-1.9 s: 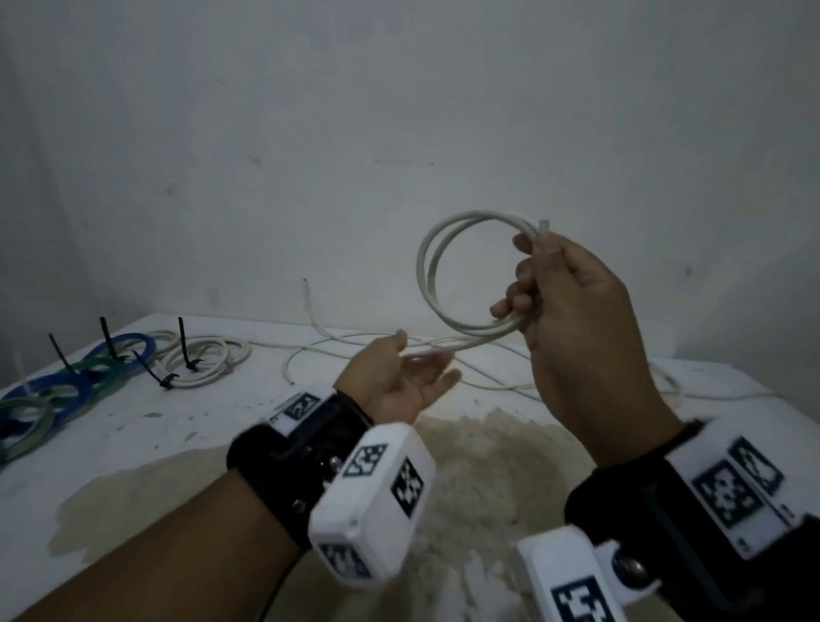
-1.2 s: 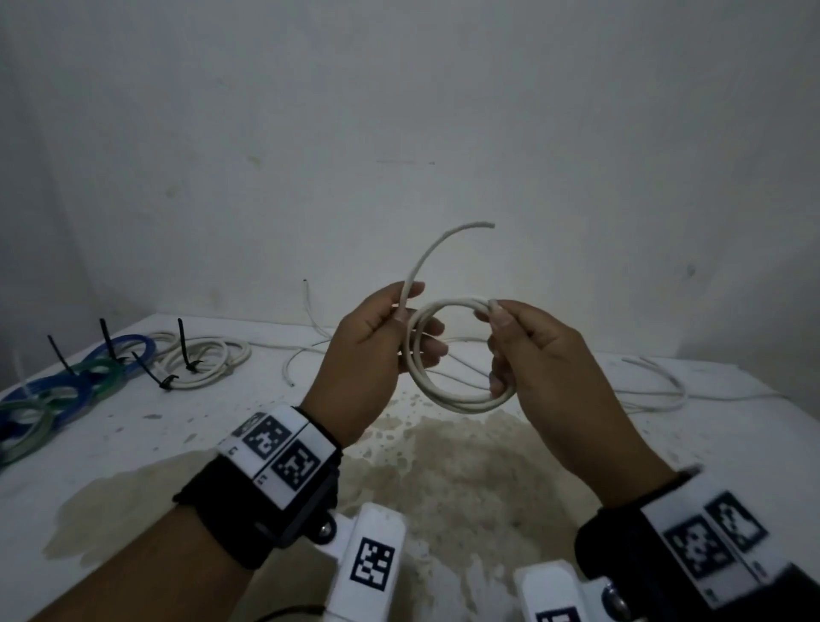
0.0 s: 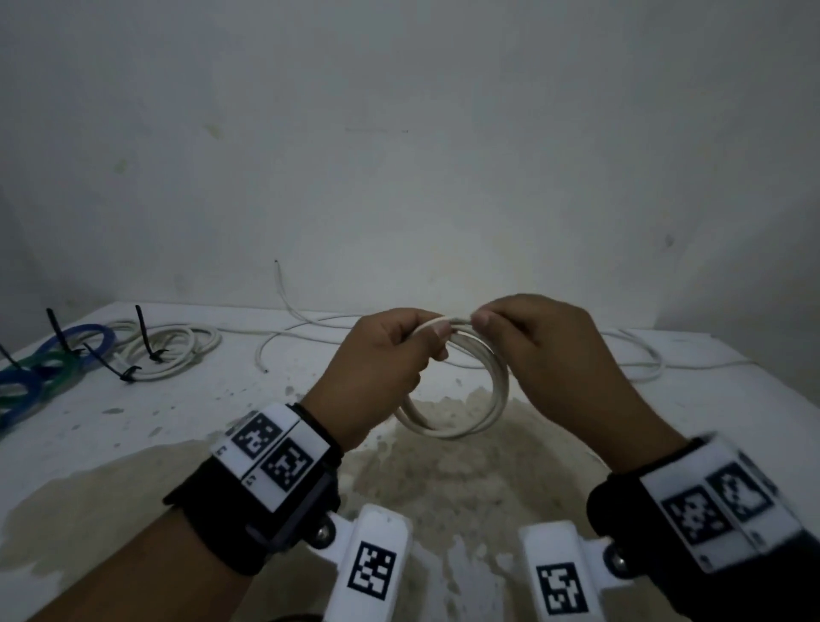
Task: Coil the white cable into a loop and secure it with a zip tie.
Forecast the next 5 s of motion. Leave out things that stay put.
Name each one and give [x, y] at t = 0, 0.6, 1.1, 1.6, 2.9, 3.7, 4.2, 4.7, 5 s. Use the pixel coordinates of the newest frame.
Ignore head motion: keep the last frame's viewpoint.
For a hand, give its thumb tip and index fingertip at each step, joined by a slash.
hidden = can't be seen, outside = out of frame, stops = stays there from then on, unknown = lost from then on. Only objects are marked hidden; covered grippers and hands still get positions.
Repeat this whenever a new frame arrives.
white cable (first coil): [454, 378] [526, 468] [626, 509] [607, 510] [576, 490] [469, 427] [498, 465] [482, 444] [463, 431]
black zip tie: hidden outside outside outside outside [576, 378] [562, 408] [550, 434] [506, 410]
left hand: [444, 320]/[456, 346] [501, 384]/[523, 389] [587, 426]/[613, 431] [557, 438]/[579, 452] [527, 427]/[541, 444] [423, 377]/[442, 388] [469, 397]/[481, 424] [448, 396]/[457, 425] [425, 394]/[437, 412]
right hand: [477, 311]/[472, 331] [523, 409]/[503, 412] [622, 434]/[635, 442] outside outside [541, 362]/[546, 351] [483, 417]/[509, 420] [537, 362]/[526, 355] [534, 357]/[511, 355]

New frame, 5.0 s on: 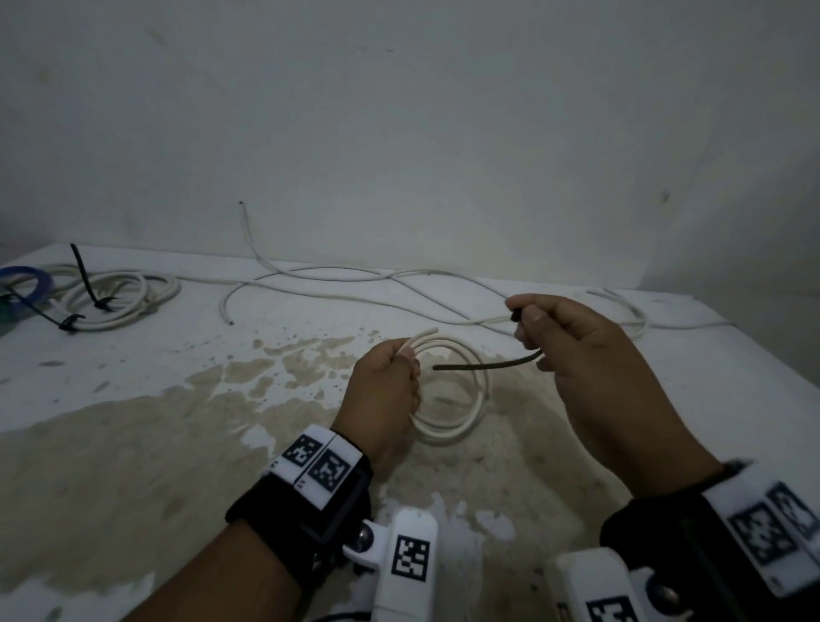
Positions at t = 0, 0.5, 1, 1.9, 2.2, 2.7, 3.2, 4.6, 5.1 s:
white cable (first coil): [446, 387] [446, 397] [437, 401] [432, 407] [437, 412] [440, 416] [442, 419] [449, 413] [459, 421]
black zip tie: [506, 362] [439, 340] [403, 345] [425, 339] [444, 358] [450, 357] [449, 353] [456, 352] [465, 353]
left hand: [405, 349]/[418, 368] [419, 355]/[435, 355] [414, 361]/[423, 359] [422, 353]/[433, 323] [425, 356]/[435, 332] [433, 358]/[451, 343] [434, 358]/[454, 348] [445, 350]/[459, 358] [459, 352]/[471, 382]
right hand: [529, 308]/[505, 305] [454, 332]/[446, 326] [427, 363]/[422, 335] [441, 346]/[443, 320] [461, 331]/[456, 311] [463, 330]/[452, 320] [459, 343]/[450, 349] [461, 341]/[455, 329] [466, 342]/[464, 348]

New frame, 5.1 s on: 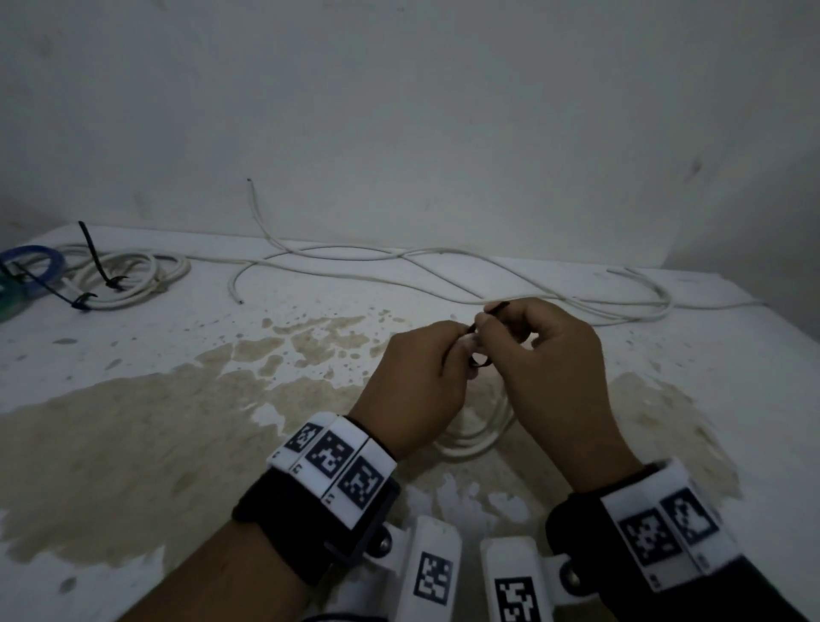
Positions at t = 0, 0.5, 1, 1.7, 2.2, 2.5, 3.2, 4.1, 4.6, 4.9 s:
white cable (first coil): [471, 400] [466, 398] [468, 400] [466, 402] [462, 395] [472, 393] [475, 358] [462, 400] [465, 397] [457, 358]
black zip tie: [479, 330] [472, 332] [473, 336] [474, 322] [487, 313] [496, 310] [505, 278] [482, 321] [467, 329] [424, 279]
left hand: [472, 329]/[484, 360] [453, 329]/[463, 327] [456, 332]/[469, 337] [470, 326]/[464, 352] [466, 334]/[459, 329] [470, 331]/[466, 327] [451, 300]/[456, 330] [466, 332]/[475, 319] [461, 330]/[468, 325] [423, 303]/[429, 289]
right hand: [480, 318]/[478, 324] [474, 318]/[467, 341] [486, 316]/[473, 311] [485, 318]/[467, 314] [500, 300]/[487, 308] [510, 292]/[496, 300] [491, 324]/[486, 310] [467, 335]/[464, 307] [468, 327]/[475, 299] [490, 312]/[479, 350]

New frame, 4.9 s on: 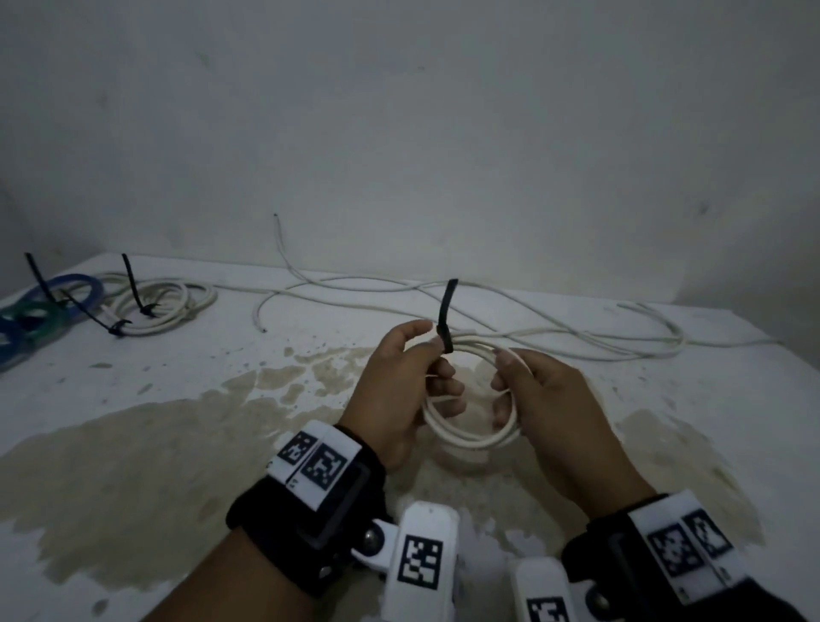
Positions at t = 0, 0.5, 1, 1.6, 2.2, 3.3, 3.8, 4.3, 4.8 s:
white cable (first coil): [473, 391] [333, 370] [91, 282] [109, 335] stops
black zip tie: [445, 317] [180, 336] outside [30, 331] hidden [8, 329] stops
white cable (second coil): [461, 330] [461, 330] [461, 330] [461, 330] [461, 330] [461, 330] [496, 279] [654, 74] [469, 233]
left hand: [442, 338]/[447, 325] [272, 353]/[281, 347] [42, 296]/[49, 298] [83, 349]/[73, 350] [88, 291]/[19, 277] [370, 361]/[382, 363] [368, 348]/[335, 307] [403, 291]/[389, 332] [301, 187]/[321, 216]
right hand: [506, 349]/[495, 385] [346, 302]/[332, 334] [323, 331]/[302, 357] [339, 332]/[314, 356] [332, 337]/[315, 357] [469, 345]/[465, 322] [491, 274]/[491, 280] [712, 23]/[694, 41] [584, 225]/[615, 153]

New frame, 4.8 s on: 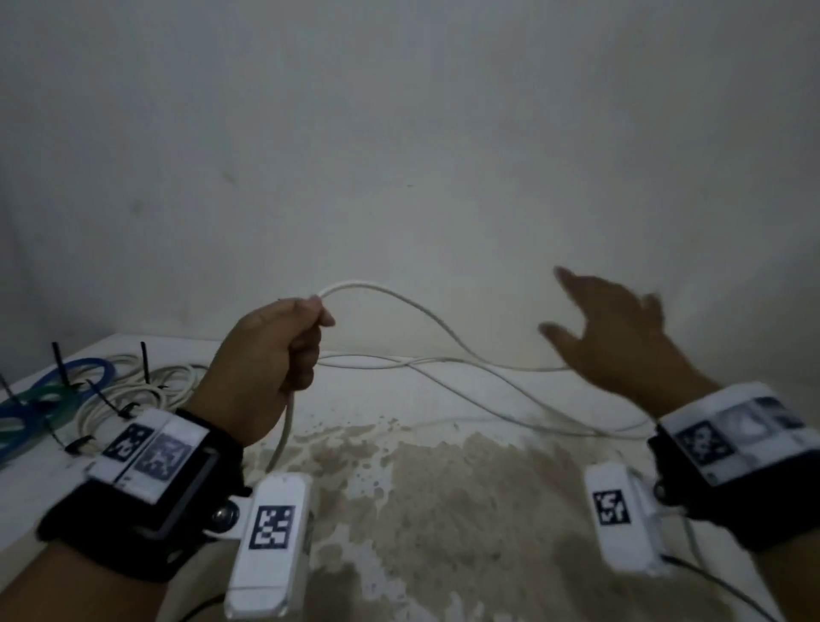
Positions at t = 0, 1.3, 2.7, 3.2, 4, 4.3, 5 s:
white cable (second coil): [448, 331] [384, 411] [402, 365] [327, 316] [341, 390] [360, 404] [385, 392]
left hand: [311, 301]/[327, 325] [161, 211]/[176, 224] [339, 312]/[347, 352] [247, 253]/[263, 279] [342, 331]/[348, 368] [363, 351]/[370, 389] [359, 337]/[378, 356]
right hand: [543, 323]/[563, 265] [369, 424]/[376, 423] [427, 324]/[429, 355] [418, 397]/[422, 398] [365, 392]/[340, 384] [376, 353]/[370, 355] [407, 338]/[403, 373]

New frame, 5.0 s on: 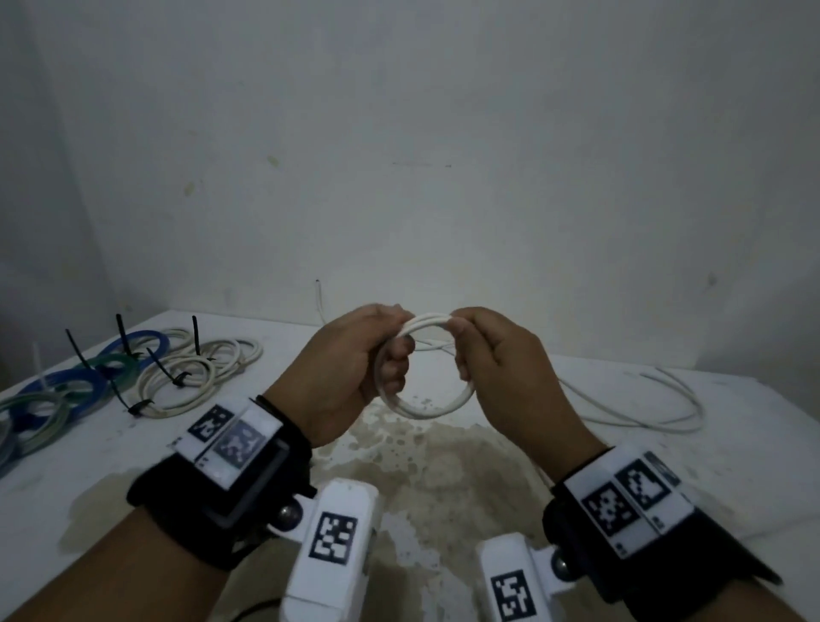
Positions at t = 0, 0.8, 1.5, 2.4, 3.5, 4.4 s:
white cable (second coil): [427, 365] [452, 331] [501, 240] [476, 373] [484, 375] [624, 247]
left hand: [402, 312]/[420, 330] [390, 302]/[389, 320] [426, 328]/[427, 316] [434, 292]/[457, 296] [481, 312]/[473, 298] [451, 346]/[452, 358]
right hand: [450, 314]/[445, 348] [448, 285]/[447, 303] [548, 208]/[525, 221] [491, 332]/[475, 334] [482, 323]/[478, 343] [689, 199]/[658, 225]

